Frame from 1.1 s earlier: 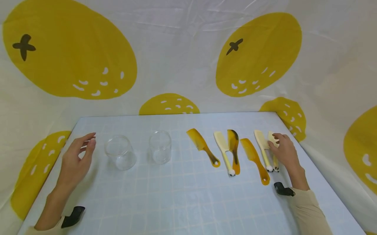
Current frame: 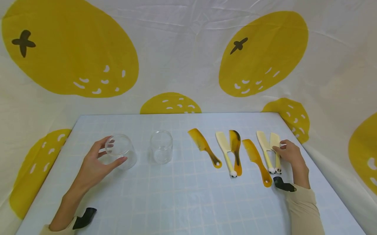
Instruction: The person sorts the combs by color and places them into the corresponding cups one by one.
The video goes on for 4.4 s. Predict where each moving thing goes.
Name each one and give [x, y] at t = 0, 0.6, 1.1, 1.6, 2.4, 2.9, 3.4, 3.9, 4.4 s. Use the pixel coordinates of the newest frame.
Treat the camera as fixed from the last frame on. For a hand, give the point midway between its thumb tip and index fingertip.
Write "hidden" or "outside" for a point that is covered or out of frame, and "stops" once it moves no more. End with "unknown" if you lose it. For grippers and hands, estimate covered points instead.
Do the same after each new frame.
cream panda comb: [276, 151] [276, 152] [276, 151] [275, 149] [275, 133] [266, 128] [250, 125] [233, 122] [217, 120]
right hand: [281, 148] [281, 149] [281, 149] [277, 147] [279, 130] [270, 125] [251, 124] [235, 122] [218, 120]

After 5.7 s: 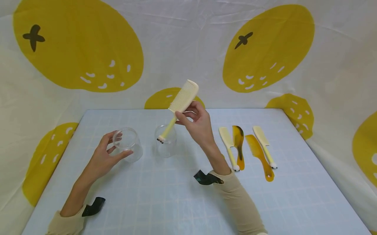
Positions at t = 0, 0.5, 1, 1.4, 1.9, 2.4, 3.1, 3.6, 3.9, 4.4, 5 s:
cream panda comb: [177, 111] [166, 107] [151, 110] [144, 114] [137, 122] [131, 129] [124, 137] [122, 134] stops
right hand: [177, 109] [166, 107] [149, 109] [142, 112] [136, 120] [129, 126] [121, 136] [126, 130] [130, 130] [146, 128] [170, 123]

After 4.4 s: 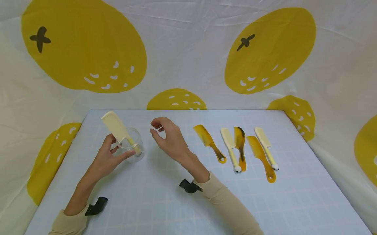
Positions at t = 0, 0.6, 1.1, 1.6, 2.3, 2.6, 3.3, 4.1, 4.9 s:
right hand: [149, 128] [172, 124] [190, 124] [207, 124] [221, 128] [224, 130] [225, 137] [226, 138] [228, 135]

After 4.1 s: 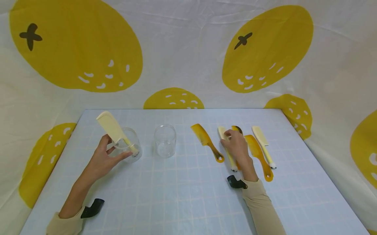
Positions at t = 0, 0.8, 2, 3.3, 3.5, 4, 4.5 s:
cream panda comb: [227, 148] [228, 145] [228, 130] [201, 127] [197, 127] [179, 125] [169, 119]
right hand: [224, 138] [225, 134] [231, 121] [204, 119] [199, 119] [182, 118] [173, 111]

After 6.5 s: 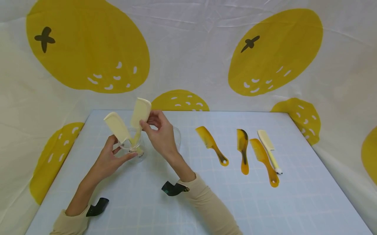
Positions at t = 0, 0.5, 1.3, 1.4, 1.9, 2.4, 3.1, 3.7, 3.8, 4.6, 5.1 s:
cream panda comb: [139, 127] [134, 133] [134, 137] stops
right hand: [140, 119] [135, 124] [138, 125] [140, 125] [156, 121] [177, 118] [201, 119] [219, 122] [223, 123] [244, 126] [254, 127]

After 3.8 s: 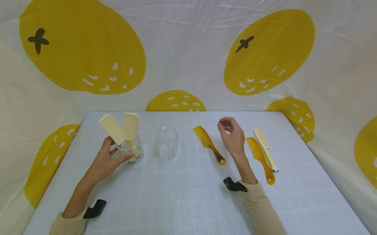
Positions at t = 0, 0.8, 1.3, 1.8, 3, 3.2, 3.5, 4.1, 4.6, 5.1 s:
cream panda comb: [266, 149] [266, 149] [266, 149] [266, 149] [266, 148] [266, 147] [268, 146] [272, 143] [270, 136] [264, 131]
right hand: [219, 122] [240, 125] [250, 126] [260, 129] [263, 139] [263, 139] [266, 137] [273, 135] [272, 128] [268, 122]

